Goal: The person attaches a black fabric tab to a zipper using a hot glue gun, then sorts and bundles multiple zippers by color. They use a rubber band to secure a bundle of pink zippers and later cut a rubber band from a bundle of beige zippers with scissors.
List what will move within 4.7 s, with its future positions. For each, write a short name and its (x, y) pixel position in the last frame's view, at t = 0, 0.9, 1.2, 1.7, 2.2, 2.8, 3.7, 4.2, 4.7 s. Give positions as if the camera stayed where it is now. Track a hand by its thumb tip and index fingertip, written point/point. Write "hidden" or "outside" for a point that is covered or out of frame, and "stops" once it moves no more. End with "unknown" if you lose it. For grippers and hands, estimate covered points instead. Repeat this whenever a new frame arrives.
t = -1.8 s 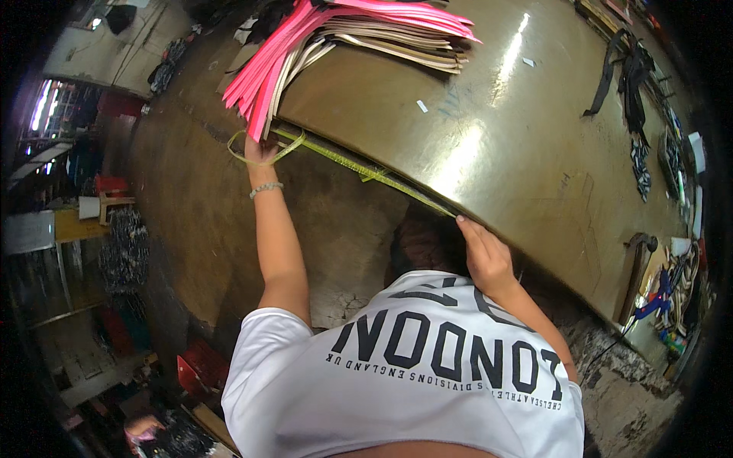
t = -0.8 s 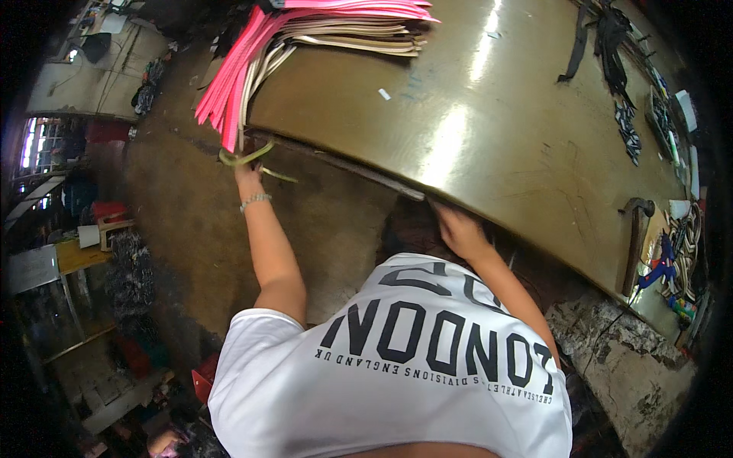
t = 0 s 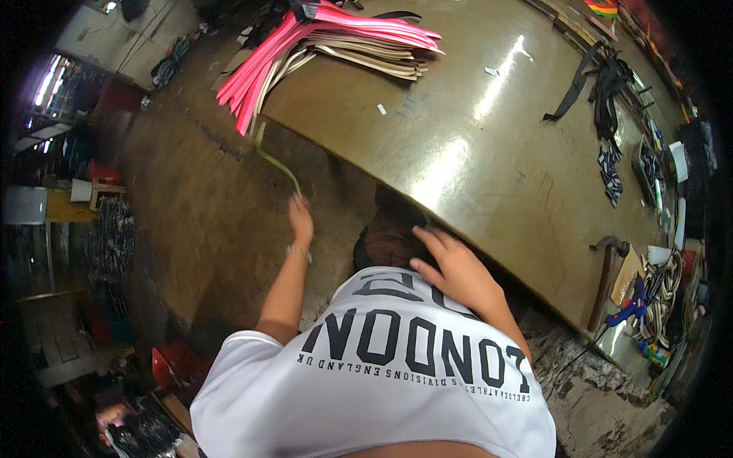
yellow tying strip: (278, 165) (483, 115) (502, 91) (518, 93) (489, 97) (566, 177) (421, 56) (473, 62) (496, 125)
bundle of pink and beige straps with black tabs: (307, 34) (307, 34) (307, 34) (307, 34) (307, 34) (307, 34) (338, 38) (341, 64) (380, 168)
left hand: (297, 200)/(303, 199) (353, 64)/(349, 78) (345, 56)/(340, 66) (333, 38)/(323, 55) (363, 135)/(358, 145) (438, 149)/(450, 114) (324, 65)/(342, 23) (334, 82)/(348, 54) (372, 174)/(388, 159)
right hand: (415, 261)/(421, 227) (582, 166)/(572, 181) (610, 143)/(602, 158) (622, 162)/(612, 167) (578, 147)/(612, 121) (457, 142)/(460, 141) (494, 98)/(494, 101) (538, 83)/(536, 85) (568, 103)/(567, 101)

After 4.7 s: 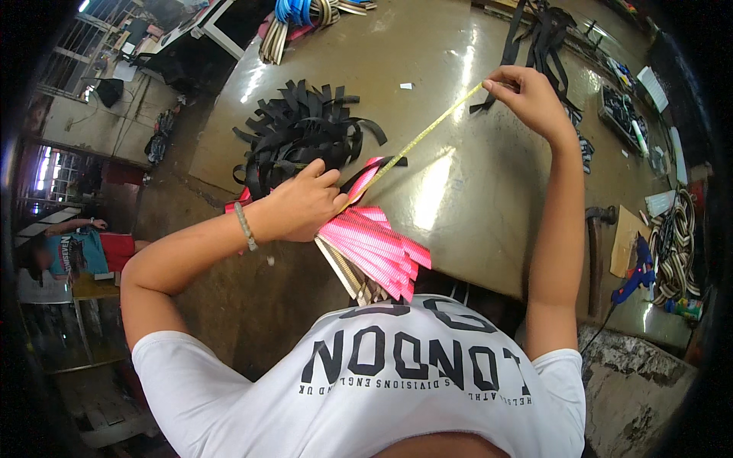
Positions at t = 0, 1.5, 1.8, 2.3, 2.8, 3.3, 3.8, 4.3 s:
yellow tying strip: (415, 141) (233, 113) (172, 64) (279, 102) (350, 138) (362, 136) (379, 100) (401, 98)
bundle of pink and beige straps with black tabs: (332, 212) (238, 50) (223, 65) (386, 140) (378, 132) stops
left hand: (320, 222)/(329, 205) (181, 7)/outside (143, 48)/outside (386, 138)/(395, 115) (393, 96)/(415, 91) (380, 77)/(375, 71) (383, 117)/(376, 109) (390, 110)/(386, 105)
right hand: (487, 85)/(490, 82) (306, 264)/(288, 235) (400, 123)/(393, 103) (351, 185)/(349, 193) (389, 126)/(393, 120) (407, 112)/(410, 110) (390, 100)/(391, 93) (421, 77)/(421, 88)

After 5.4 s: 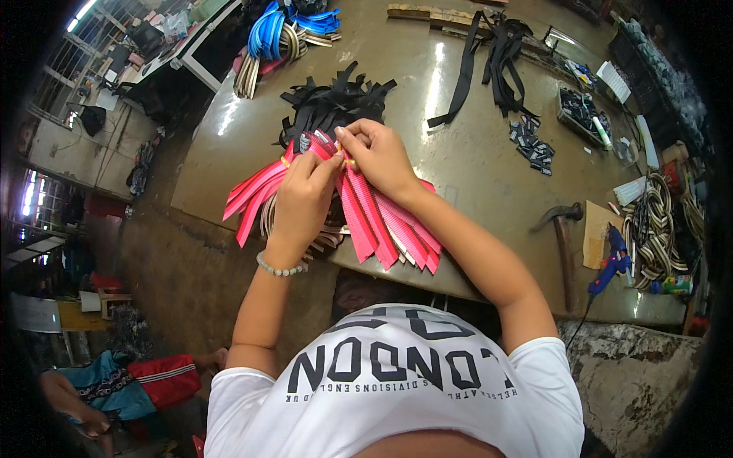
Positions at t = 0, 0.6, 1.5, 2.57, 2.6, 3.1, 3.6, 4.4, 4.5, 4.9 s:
yellow tying strip: (347, 163) (363, 158) (370, 171) (369, 171) (368, 177) (366, 164) (366, 173) (372, 184) stops
left hand: (337, 173)/(337, 158) (349, 169)/(345, 168) (357, 174)/(363, 178) (371, 185)/(368, 177) (374, 187)/(368, 177) (363, 177)/(361, 167) (363, 183)/(364, 177) (369, 194)/(369, 189) (366, 193)/(363, 188) (364, 197)/(357, 192)
right hand: (340, 135)/(343, 133) (426, 210)/(422, 167) (369, 190)/(370, 168) (370, 161)/(371, 167) (370, 160)/(371, 167) (365, 148)/(370, 157) (379, 181)/(379, 170) (381, 194)/(380, 183) (385, 191)/(386, 180) (386, 187)/(385, 170)

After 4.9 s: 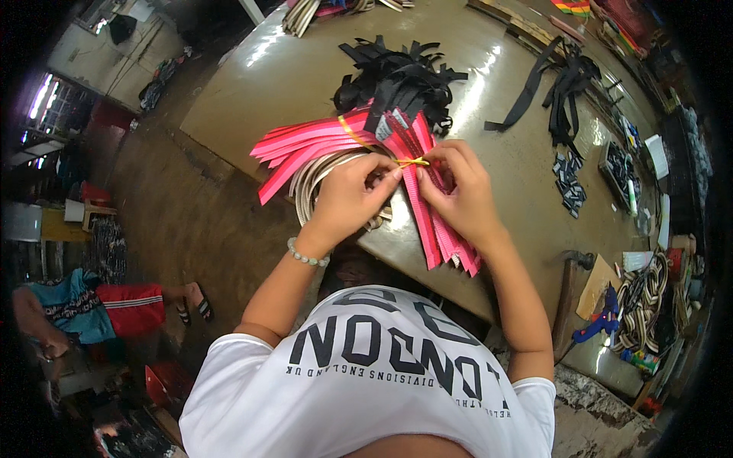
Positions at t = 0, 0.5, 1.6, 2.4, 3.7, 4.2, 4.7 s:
yellow tying strip: (411, 163) (424, 157) (413, 160) outside outside outside outside
bundle of pink and beige straps with black tabs: (378, 135) (378, 135) (381, 132) outside outside outside outside
bunch of brown and beige striped straps: (639, 303) (639, 303) (639, 303) (639, 303) (642, 298) hidden (578, 138)
left hand: (400, 178)/(392, 169) (410, 170)/(400, 163) (384, 173)/(383, 155) outside (320, 8)/outside (371, 14)/outside (415, 20)/outside
right hand: (426, 176)/(432, 158) (426, 173)/(426, 158) (425, 167)/(437, 154) (512, 275)/(524, 263) (633, 321)/(633, 333) unknown

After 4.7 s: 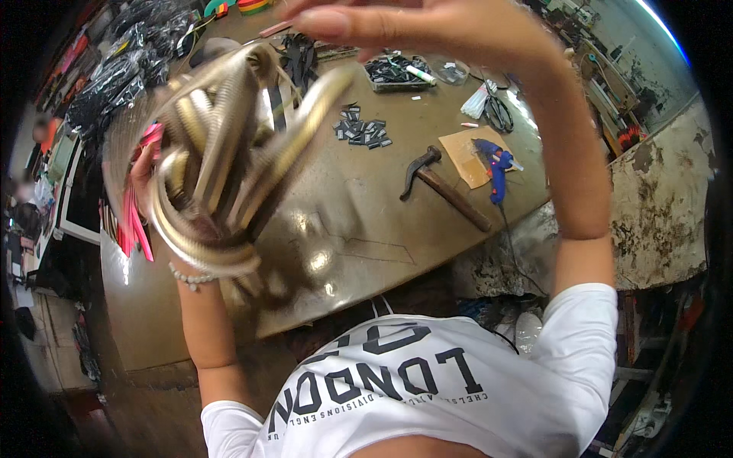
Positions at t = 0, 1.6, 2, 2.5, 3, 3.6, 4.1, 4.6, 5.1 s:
bunch of brown and beige striped straps: (229, 160) (206, 241) (206, 248) (208, 242) (205, 241) (230, 194) (248, 194) (240, 187) (239, 169)
black-handled scissors: (495, 109) (498, 81) (340, 82) (247, 230) (256, 194) (338, 115) (257, 194) (257, 198) (277, 180)
left hand: (145, 188)/(144, 149) (185, 255)/(167, 228) (173, 331)/(182, 336) (233, 252)/(228, 241) (216, 240)/(212, 230) (167, 197)/(165, 205) (209, 223)/(211, 223) (185, 193)/(190, 190) (216, 160)/(214, 154)
right hand: (353, 39)/(314, 29) (495, 78)/(504, 88) (375, 73)/(364, 91) (257, 255)/(265, 235) (269, 193)/(273, 214) (364, 97)/(346, 115) (269, 227)/(283, 184) (267, 226)/(285, 185) (278, 202)/(309, 183)

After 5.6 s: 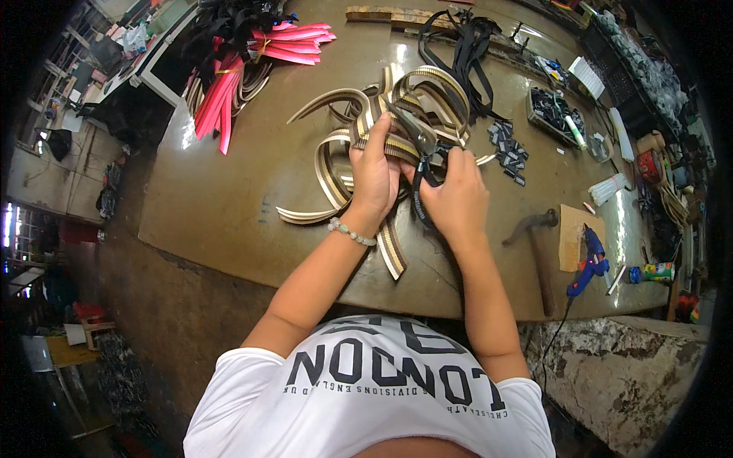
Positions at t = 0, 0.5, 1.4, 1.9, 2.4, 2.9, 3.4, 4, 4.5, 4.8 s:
bunch of brown and beige striped straps: (387, 135) (384, 137) (386, 140) (379, 142) (379, 152) (379, 152) (383, 137) (393, 78) (371, 117) (364, 122)
black-handled scissors: (421, 155) (436, 144) (408, 164) (408, 175) (438, 152) (494, 145) (507, 142) (508, 170) (397, 175) (394, 177)
single brown and beige striped strap: hidden hidden hidden (350, 141) (160, 130) (239, 198) stops
left hand: (378, 116)/(393, 116) (374, 111)/(400, 98) (347, 104)/(408, 99) (387, 114)/(400, 96) (220, 136)/(211, 137) (315, 123)/(292, 97) (403, 93)/(390, 77) (326, 26)/(334, 19) (320, 127)/(326, 113) (314, 132)/(320, 118)
right hand: (415, 172)/(448, 163) (420, 164)/(456, 163) (397, 180)/(435, 174) (403, 187)/(430, 181) (428, 169)/(459, 172) (464, 141)/(482, 160) (489, 134)/(483, 159) (490, 153)/(479, 158) (383, 192)/(425, 189) (382, 196)/(421, 193)

